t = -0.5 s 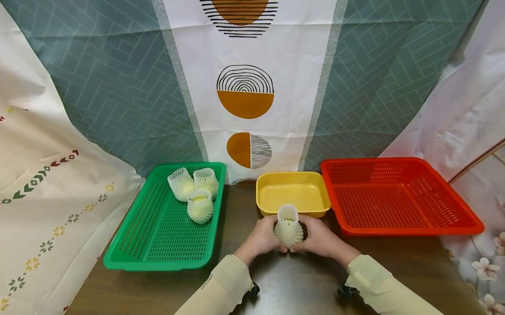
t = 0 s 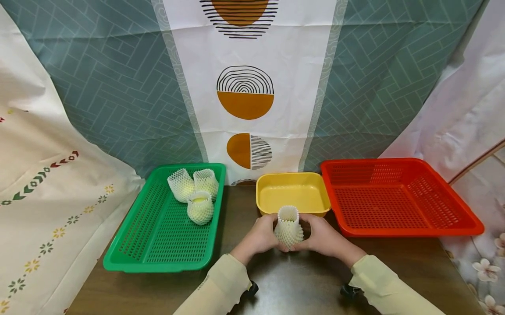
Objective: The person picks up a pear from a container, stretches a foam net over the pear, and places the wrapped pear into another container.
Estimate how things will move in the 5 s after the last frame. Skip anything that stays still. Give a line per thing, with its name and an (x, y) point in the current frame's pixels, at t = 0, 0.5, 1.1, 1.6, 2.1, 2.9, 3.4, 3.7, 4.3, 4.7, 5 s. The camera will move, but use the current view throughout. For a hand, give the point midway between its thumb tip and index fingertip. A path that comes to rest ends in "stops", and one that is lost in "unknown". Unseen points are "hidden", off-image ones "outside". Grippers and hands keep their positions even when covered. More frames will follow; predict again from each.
pear in white foam net: (289, 230) (289, 230) (287, 213) (284, 195) (282, 190) (281, 189) (284, 186) (285, 180) (283, 177) (281, 176) (275, 180)
left hand: (286, 238) (288, 239) (285, 220) (278, 197) (277, 194) (276, 194) (274, 189) (274, 183) stops
right hand: (286, 234) (286, 235) (287, 218) (287, 193) (289, 189) (289, 192) (288, 192) (289, 187) (287, 183) (285, 184) (281, 186)

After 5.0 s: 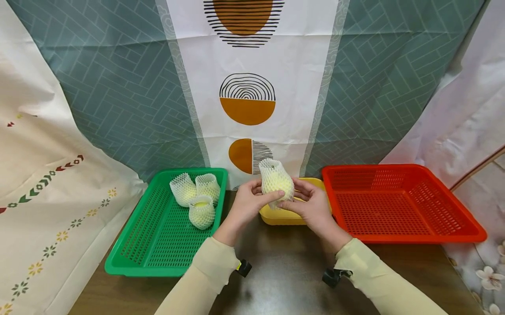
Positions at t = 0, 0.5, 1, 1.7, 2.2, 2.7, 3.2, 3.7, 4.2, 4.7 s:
pear in white foam net: (276, 184) (274, 183) (266, 187) (217, 175) (190, 175) (178, 173) (163, 179) (168, 200) (178, 208) (177, 212)
left hand: (275, 186) (274, 188) (266, 190) (216, 177) (189, 175) (177, 174) (161, 181) (162, 200) (174, 211) (170, 210)
right hand: (283, 190) (279, 191) (271, 194) (242, 204) (214, 223) (213, 228) stops

